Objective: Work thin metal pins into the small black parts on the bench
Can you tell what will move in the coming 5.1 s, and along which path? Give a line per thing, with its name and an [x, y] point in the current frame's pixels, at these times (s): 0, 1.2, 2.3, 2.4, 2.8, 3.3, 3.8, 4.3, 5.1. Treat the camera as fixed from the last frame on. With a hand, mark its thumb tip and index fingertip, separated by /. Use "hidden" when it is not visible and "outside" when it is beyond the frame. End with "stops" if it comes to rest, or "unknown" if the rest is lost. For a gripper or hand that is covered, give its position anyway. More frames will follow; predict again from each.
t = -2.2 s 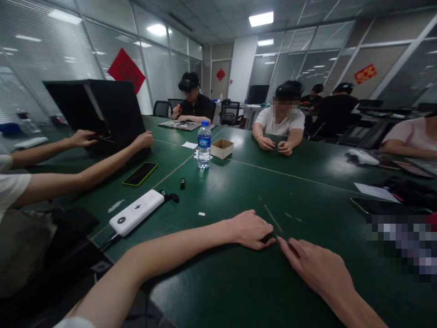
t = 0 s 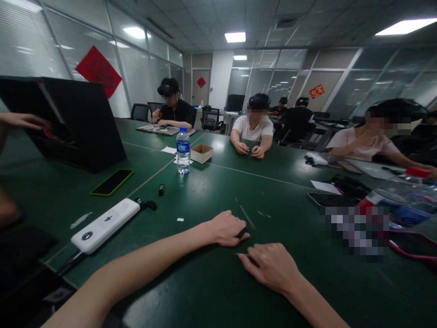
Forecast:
thin metal pin tool with dark grip: [244, 255] [254, 236] stops
right hand: [241, 251]/[253, 260] [249, 240]/[259, 251] [251, 235]/[261, 247] [251, 235]/[261, 248] [251, 236]/[261, 250] [246, 237]/[257, 249] [251, 234]/[260, 245] [253, 237]/[258, 241] [250, 235]/[260, 248]

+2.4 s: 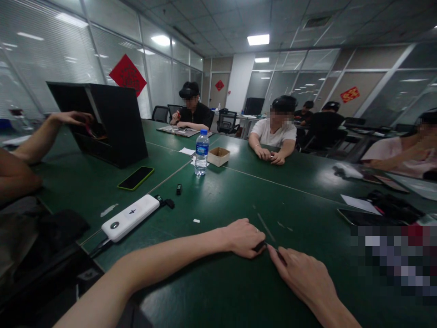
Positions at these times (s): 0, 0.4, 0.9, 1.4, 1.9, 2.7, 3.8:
right hand: [271, 249]/[281, 265] [271, 250]/[282, 267] [266, 250]/[277, 265] [271, 248]/[280, 261] [272, 251]/[278, 256] [270, 249]/[280, 265] [269, 249]/[281, 266]

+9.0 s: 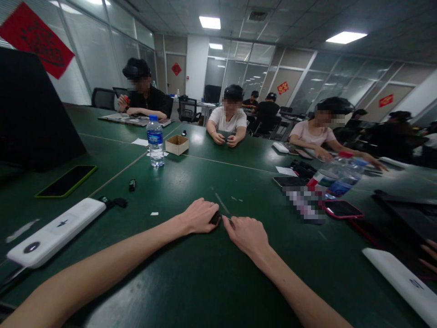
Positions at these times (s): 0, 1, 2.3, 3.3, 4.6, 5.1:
thin metal pin tool with dark grip: [228, 219] [221, 231] [227, 219] [227, 219] [226, 221] [216, 233]
right hand: [224, 217]/[233, 229] [217, 230]/[230, 238] [224, 218]/[233, 228] [224, 218]/[234, 228] [224, 219]/[234, 227] [212, 232]/[223, 239]

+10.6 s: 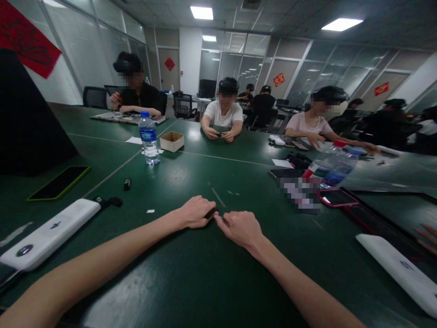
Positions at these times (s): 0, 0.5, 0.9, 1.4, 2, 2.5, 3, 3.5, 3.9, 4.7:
right hand: [216, 217]/[226, 225] [223, 210]/[228, 218] [223, 209]/[229, 217] [222, 210]/[229, 217] [221, 211]/[227, 214] [222, 211]/[229, 217] [216, 217]/[223, 223] [219, 212]/[225, 221] stops

